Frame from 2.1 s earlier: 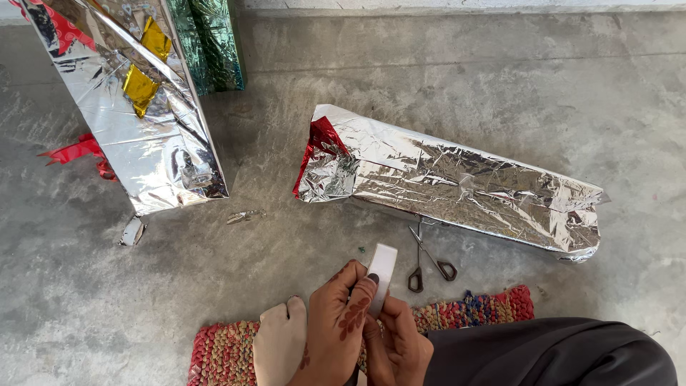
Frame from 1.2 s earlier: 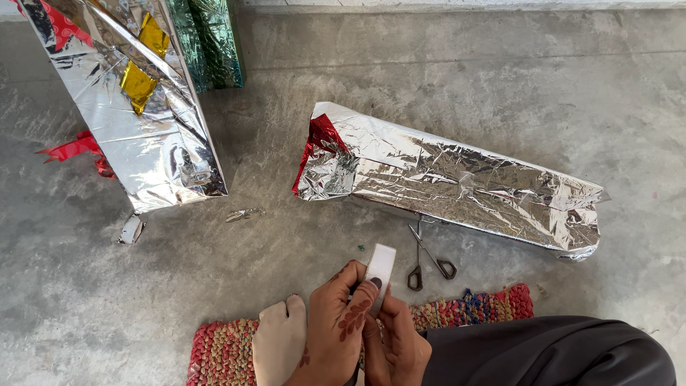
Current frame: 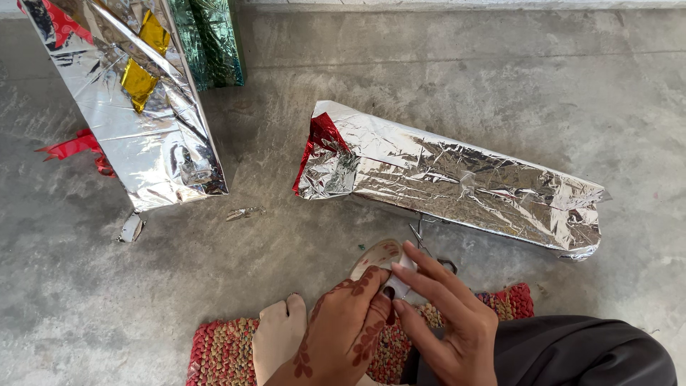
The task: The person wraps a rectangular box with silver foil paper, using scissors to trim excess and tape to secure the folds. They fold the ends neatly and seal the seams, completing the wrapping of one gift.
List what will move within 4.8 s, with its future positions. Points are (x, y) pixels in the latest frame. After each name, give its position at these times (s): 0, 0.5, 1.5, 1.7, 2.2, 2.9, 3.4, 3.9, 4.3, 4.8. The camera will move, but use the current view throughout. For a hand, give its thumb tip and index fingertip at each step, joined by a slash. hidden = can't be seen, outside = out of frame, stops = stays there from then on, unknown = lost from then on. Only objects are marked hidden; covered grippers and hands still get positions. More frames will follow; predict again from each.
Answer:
roll of clear tape: (386, 273) (384, 285) (384, 292) (383, 293) (385, 296) stops
left hand: (382, 298)/(386, 274) (385, 302)/(393, 283) (393, 313)/(399, 287) (392, 321)/(396, 286) (402, 333)/(402, 292) (406, 333)/(407, 288) (413, 334)/(410, 288) stops
right hand: (404, 303)/(403, 270) (411, 307)/(413, 278) (420, 295)/(420, 285) (413, 308)/(419, 286) (420, 296)/(424, 291) (422, 293)/(423, 291) (431, 304)/(429, 289) (421, 305)/(423, 293) (417, 304)/(419, 296) (426, 292)/(421, 287)

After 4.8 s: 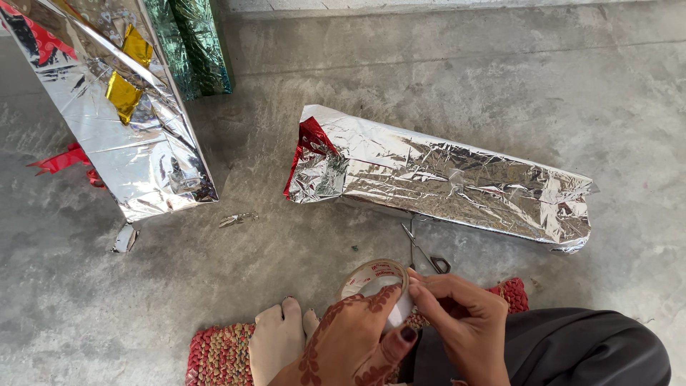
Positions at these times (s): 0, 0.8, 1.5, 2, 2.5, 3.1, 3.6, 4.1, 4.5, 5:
roll of clear tape: (376, 294) (380, 281) (380, 284) (379, 288) (388, 292) (381, 289) (380, 284) (388, 290) (389, 286) (387, 269)
left hand: (407, 330)/(401, 283) (311, 314)/(290, 296) (337, 315)/(325, 280) (386, 334)/(387, 285) (390, 326)/(392, 278) (387, 332)/(387, 283) (377, 333)/(380, 281) (397, 332)/(397, 284) (381, 331)/(389, 284) (361, 313)/(381, 290)
right hand: (417, 286)/(412, 282) (411, 296)/(423, 289) (420, 284)/(424, 281) (417, 287)/(424, 284) (416, 304)/(426, 274) (422, 304)/(434, 277) (414, 299)/(429, 289) (419, 299)/(423, 274) (425, 286)/(432, 285) (433, 274)/(434, 272)

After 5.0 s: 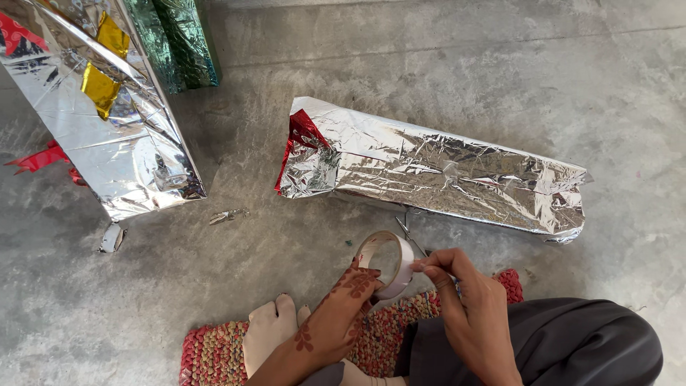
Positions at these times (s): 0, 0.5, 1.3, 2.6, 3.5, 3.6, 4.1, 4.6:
roll of clear tape: (384, 265) (397, 272) (365, 272) (371, 277) (358, 296) (347, 302) (356, 314) (356, 314)
black-handled scissors: (409, 236) (409, 236) (412, 256) (404, 283) (397, 288) (394, 287) (405, 259) (405, 259)
small strip of clear tape: hidden hidden hidden hidden hidden (364, 254) (349, 259) (385, 274)
left hand: (359, 310)/(378, 285) (391, 291)/(404, 267) (366, 259)/(367, 251) (378, 275)/(385, 264) (372, 267)/(373, 262) (367, 257)/(369, 254) (363, 244)/(360, 255) (385, 271)/(383, 280)
right hand: (431, 269)/(432, 267) (408, 288)/(409, 277) (412, 273)/(434, 268) (424, 309)/(433, 266) (415, 310)/(430, 280) (418, 312)/(428, 280) (424, 291)/(413, 281) (409, 264)/(400, 265)

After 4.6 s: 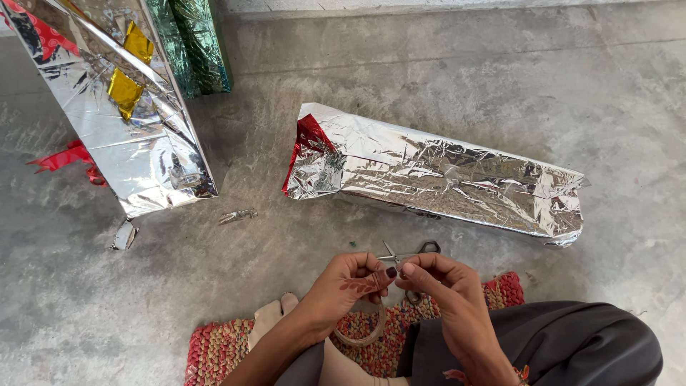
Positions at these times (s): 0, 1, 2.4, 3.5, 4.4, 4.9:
small strip of clear tape: (388, 276) (379, 160) (359, 156) hidden hidden hidden
left hand: (388, 273)/(385, 282) (348, 201)/(353, 189) (328, 207)/(348, 196) (478, 228)/(468, 210) (503, 189)/(512, 173) (509, 190)/(512, 175)
right hand: (411, 266)/(402, 267) (394, 160)/(394, 152) (359, 188)/(369, 168) (523, 212)/(518, 207) (532, 183)/(541, 174) (523, 188)/(529, 169)

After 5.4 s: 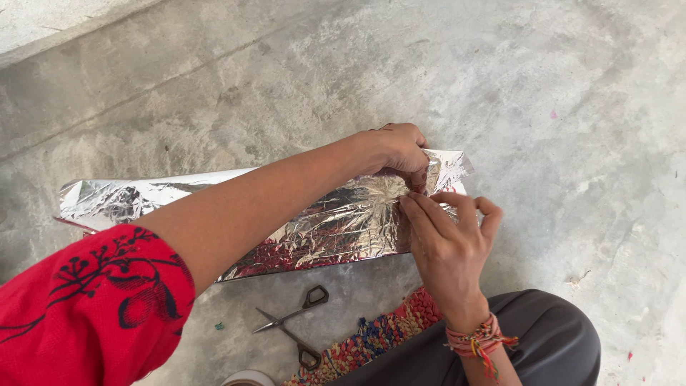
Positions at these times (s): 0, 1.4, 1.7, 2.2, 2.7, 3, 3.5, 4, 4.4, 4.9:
long box in silver foil with red lining: (283, 226) (283, 226) (283, 226) (283, 226) (283, 226) (283, 226) (295, 218) (301, 216) (313, 234) (338, 212)
left hand: (419, 191)/(428, 166) (422, 192)/(426, 175) (423, 190)/(427, 171) (404, 194)/(422, 172) (410, 190)/(423, 155) (401, 176)/(416, 134) (377, 116)/(359, 110) (126, 221)/(121, 197) (200, 275)/(211, 264) (216, 250)/(221, 237)
right hand: (412, 217)/(408, 196) (414, 227)/(408, 212) (423, 228)/(409, 209) (424, 226)/(414, 217) (431, 222)/(421, 214) (438, 220)/(425, 211) (415, 209)/(421, 186) (463, 215)/(485, 198) (413, 257)/(430, 235) (342, 266)/(283, 159)

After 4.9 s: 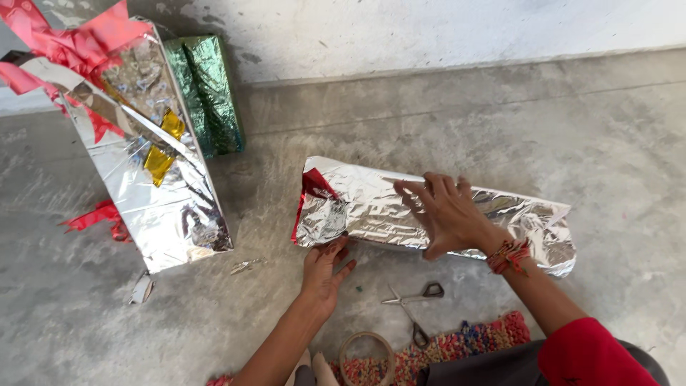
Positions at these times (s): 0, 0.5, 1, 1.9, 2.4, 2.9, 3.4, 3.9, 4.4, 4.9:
long box in silver foil with red lining: (434, 216) (389, 152) (491, 120) (422, 189) (409, 180) (409, 182) (412, 181) (415, 179) (424, 181) (416, 180)
left hand: (341, 240)/(339, 237) (305, 157)/(323, 165) (425, 165)/(435, 59) (373, 217)/(370, 165) (383, 208)/(375, 156) (377, 171)/(381, 145) (387, 154)/(373, 165) (381, 153)/(361, 127) (454, 135)/(458, 126) (380, 120)/(424, 105)
right hand: (431, 257)/(403, 179) (389, 230)/(437, 135) (433, 183)/(454, 144) (414, 228)/(413, 206) (400, 234)/(401, 223) (433, 176)/(440, 156) (427, 160)/(438, 149) (427, 145)/(438, 136) (442, 140)/(451, 136) (431, 143)/(442, 133)

